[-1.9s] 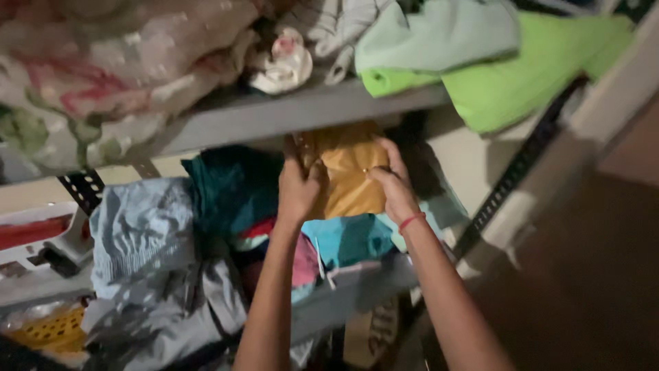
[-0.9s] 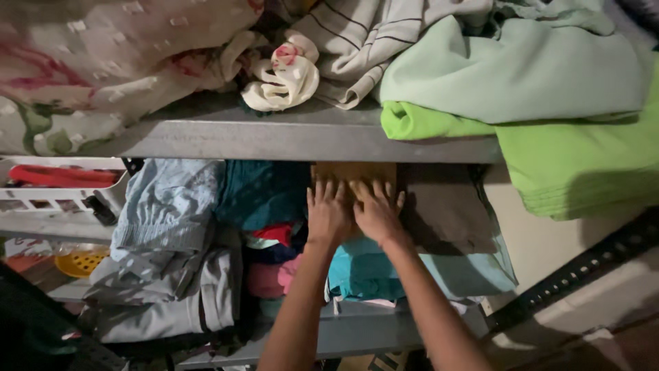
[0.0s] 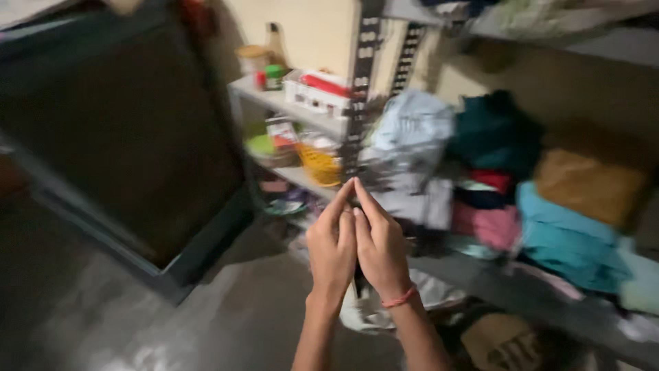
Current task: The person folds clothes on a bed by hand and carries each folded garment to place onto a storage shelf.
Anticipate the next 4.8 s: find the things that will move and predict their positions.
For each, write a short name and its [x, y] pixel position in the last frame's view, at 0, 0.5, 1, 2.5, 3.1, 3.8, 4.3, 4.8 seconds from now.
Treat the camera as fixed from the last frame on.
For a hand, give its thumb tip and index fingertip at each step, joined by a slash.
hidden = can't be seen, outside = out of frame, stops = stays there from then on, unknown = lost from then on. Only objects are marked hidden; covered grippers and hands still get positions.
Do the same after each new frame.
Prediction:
left hand: [348, 209]/[349, 183] [31, 256]/[31, 229] outside outside outside outside outside outside
right hand: [358, 211]/[356, 183] [61, 251]/[34, 224] outside outside outside outside outside outside

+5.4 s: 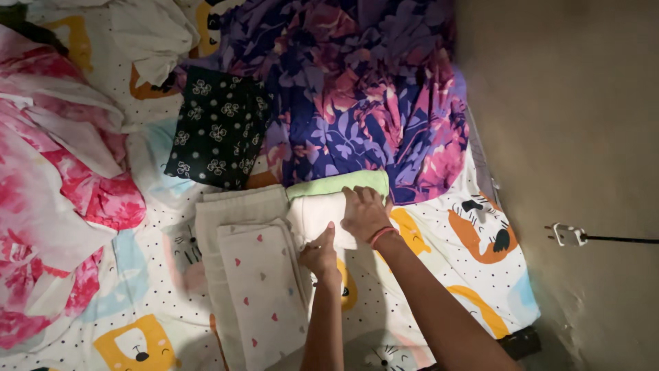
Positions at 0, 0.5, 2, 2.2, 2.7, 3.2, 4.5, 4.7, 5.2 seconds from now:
right hand: [344, 221]/[345, 187] [330, 232]/[338, 207] unknown

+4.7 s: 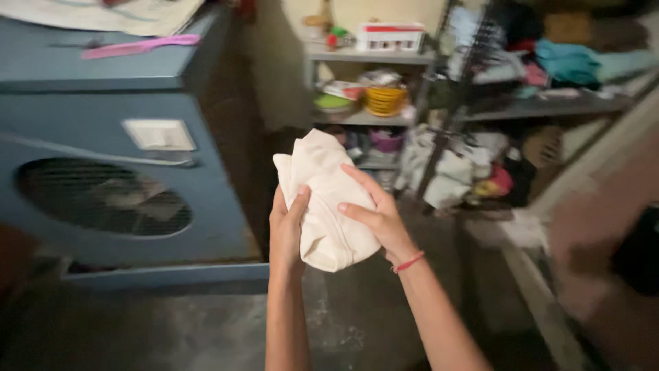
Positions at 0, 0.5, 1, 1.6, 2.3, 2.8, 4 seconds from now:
cream white folded garment: [327, 201] [547, 155] [597, 119] [640, 113] outside outside outside
left hand: [303, 190]/[302, 173] [528, 137]/[530, 126] [592, 110]/[584, 100] [628, 124]/[625, 91] outside outside outside
right hand: [341, 208]/[340, 169] [557, 171]/[577, 142] [608, 135]/[631, 124] [646, 137]/outside outside outside outside

